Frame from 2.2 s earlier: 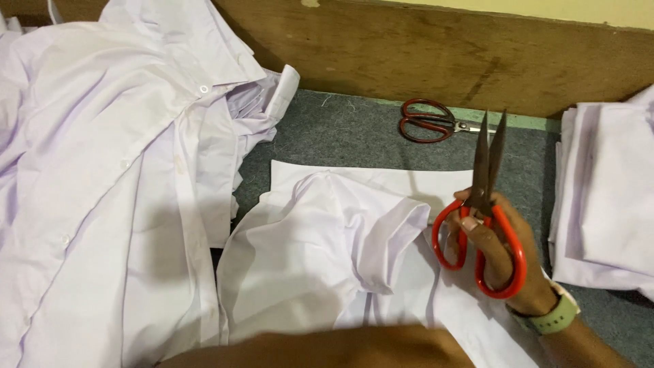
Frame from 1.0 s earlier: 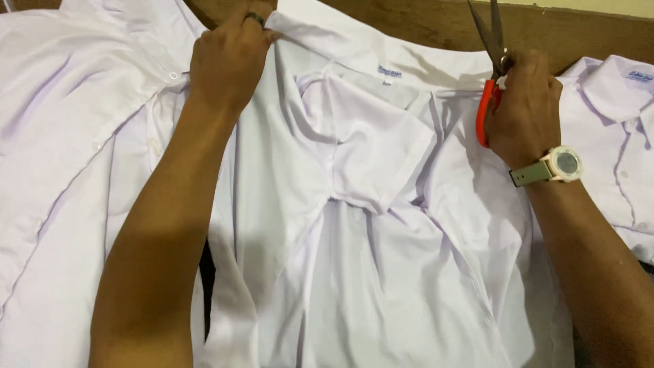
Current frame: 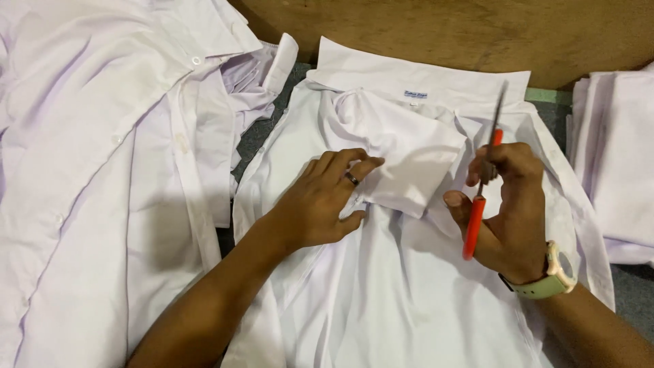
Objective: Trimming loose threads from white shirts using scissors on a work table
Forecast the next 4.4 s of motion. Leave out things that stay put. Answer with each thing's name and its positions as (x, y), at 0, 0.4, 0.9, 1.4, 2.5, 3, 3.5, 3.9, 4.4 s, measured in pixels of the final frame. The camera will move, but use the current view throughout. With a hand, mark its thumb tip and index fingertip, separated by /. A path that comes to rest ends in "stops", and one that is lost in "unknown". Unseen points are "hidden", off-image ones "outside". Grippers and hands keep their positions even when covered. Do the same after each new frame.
large scissors with bright red handles: (484, 179) (479, 172) (469, 168) (435, 201) (422, 210) (431, 214) (432, 217) (430, 216) (422, 212)
unbuttoned white shirt with blue collar label: (409, 250) (408, 244) (404, 246) (405, 244) (402, 235) (397, 228) (396, 232) (391, 235) (397, 225)
left hand: (360, 214)/(378, 166) (347, 168)/(358, 161) (307, 125)/(300, 156) (310, 132)/(325, 156) (327, 156)/(314, 118) (329, 157)/(321, 127) (331, 154)/(319, 150) (338, 162)/(330, 155) (346, 166)/(347, 176)
right hand: (451, 192)/(490, 159) (452, 180)/(478, 163) (445, 179)/(467, 153) (427, 211)/(438, 181) (425, 225)/(426, 186) (429, 232)/(432, 189) (438, 231)/(431, 194) (436, 232)/(430, 194) (427, 227)/(428, 188)

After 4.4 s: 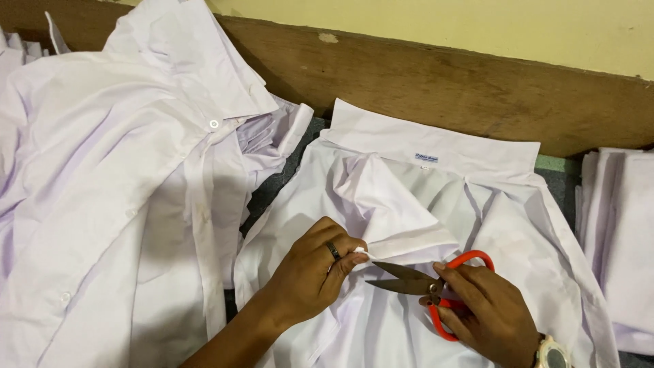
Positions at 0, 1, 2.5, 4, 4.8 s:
large scissors with bright red handles: (433, 288) (427, 283) (423, 284) (459, 271) (471, 269)
left hand: (361, 254)/(362, 260) (360, 259)/(379, 246) (363, 262)/(381, 245) (266, 193)/(266, 169) (277, 210)/(276, 197)
right hand: (438, 303)/(441, 266) (432, 302)/(430, 264) (431, 297)/(427, 263) (443, 293)/(454, 250) (455, 283)/(466, 243)

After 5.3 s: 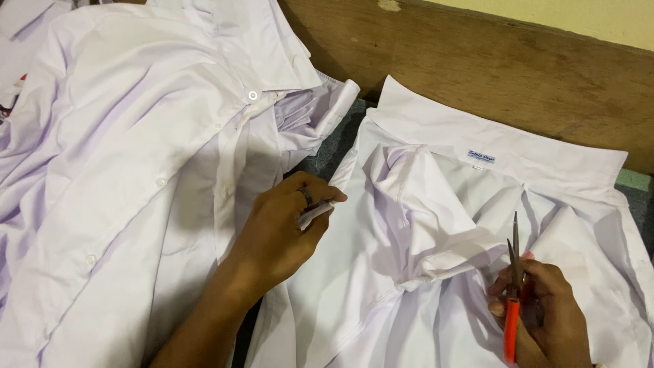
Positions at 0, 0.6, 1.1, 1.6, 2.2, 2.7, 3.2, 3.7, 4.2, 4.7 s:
large scissors with bright red handles: (515, 288) (509, 285) (447, 331) (427, 251) (417, 260) (416, 259) (417, 258) (415, 257) stops
unbuttoned white shirt with blue collar label: (439, 305) (439, 305) (438, 306) (432, 307) (427, 299) stops
left hand: (320, 214)/(344, 201) (352, 224)/(350, 230) (335, 217)/(336, 228) (345, 229)/(348, 212) (339, 212)/(337, 220) (341, 214)/(336, 224) (335, 220)/(347, 220) (331, 209)/(332, 217) (324, 212)/(332, 218) (321, 211)/(330, 214)
right hand: (492, 303)/(505, 267) (483, 309)/(502, 263) outside/(434, 312) (440, 284)/(434, 236) (431, 289)/(429, 247) (431, 286)/(429, 246) (433, 288)/(431, 246) (433, 286)/(431, 247) (429, 279)/(430, 246) (425, 276)/(426, 244)

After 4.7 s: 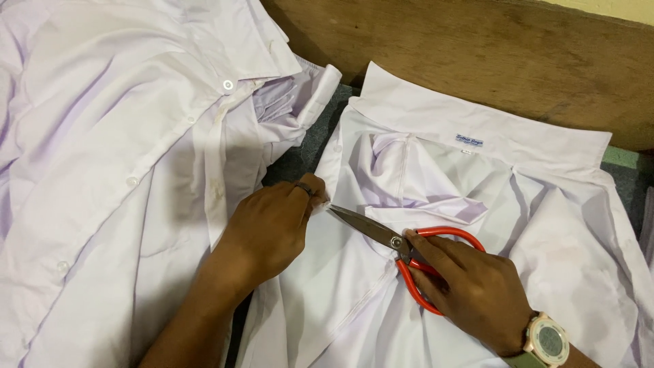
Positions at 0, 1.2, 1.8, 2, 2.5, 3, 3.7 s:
large scissors with bright red handles: (399, 243) (420, 239) (421, 238) (423, 239) (480, 213) (450, 211) (453, 218)
unbuttoned white shirt with blue collar label: (414, 288) (410, 287) (411, 292) (410, 293) (416, 301) (405, 303) (409, 301)
left hand: (304, 203)/(314, 206) (262, 179)/(268, 180) (269, 180)/(276, 152) (275, 175)/(291, 152) (293, 188)/(303, 166) (239, 157)/(218, 144) (353, 255)/(314, 230)
right hand: (413, 264)/(412, 231) (425, 270)/(430, 230) (425, 270)/(431, 229) (428, 270)/(434, 229) (435, 263)/(478, 197) (426, 252)/(455, 204) (447, 249)/(464, 208)

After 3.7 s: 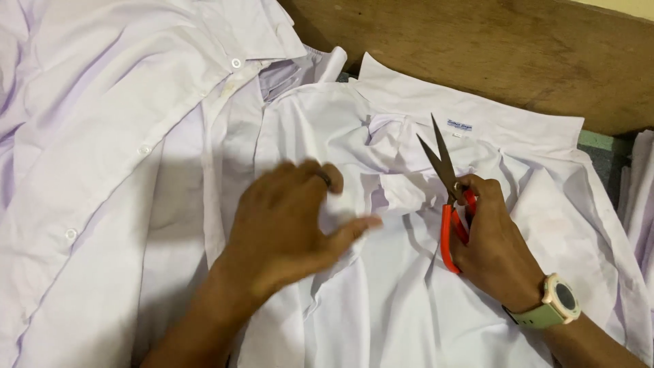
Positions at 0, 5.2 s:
large scissors with bright red handles: (454, 191) outside
unbuttoned white shirt with blue collar label: (414, 271) (464, 265)
right hand: (449, 220)/(464, 181) outside

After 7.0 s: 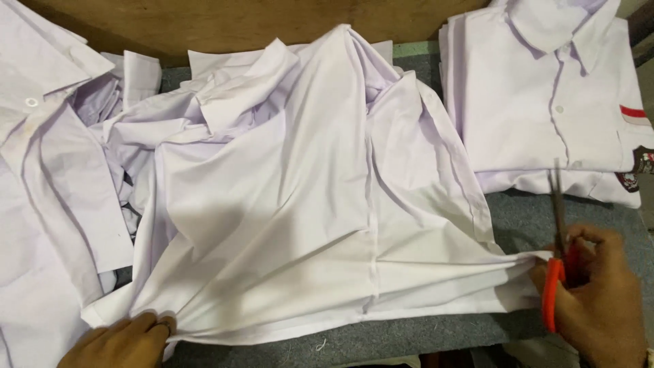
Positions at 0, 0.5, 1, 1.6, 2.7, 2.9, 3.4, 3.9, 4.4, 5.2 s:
large scissors with bright red handles: (561, 254) (502, 231) (426, 289) (451, 338) (394, 140) (385, 148) (367, 180) (337, 220) (353, 196) (384, 147)
unbuttoned white shirt with blue collar label: (307, 210) (303, 219) (299, 215) (283, 228) (282, 211) (283, 205) (281, 207) (276, 215) (275, 209) (279, 197)
left hand: (156, 347)/(170, 327) (225, 366)/(229, 291) (366, 133)/(371, 96) (323, 167)/(349, 123) (319, 127)/(315, 134) (327, 172)/(322, 148) (315, 129)/(316, 123) (312, 126)/(312, 118) (293, 111)/(303, 100) (303, 118)/(293, 89)
right hand: (541, 272)/(569, 237) (502, 261)/(517, 225) (437, 306)/(429, 278) (459, 349)/(449, 340) (378, 160)/(391, 123) (371, 171)/(383, 133) (370, 186)/(370, 158) (345, 214)/(335, 210) (365, 198)/(356, 175) (400, 155)/(397, 127)

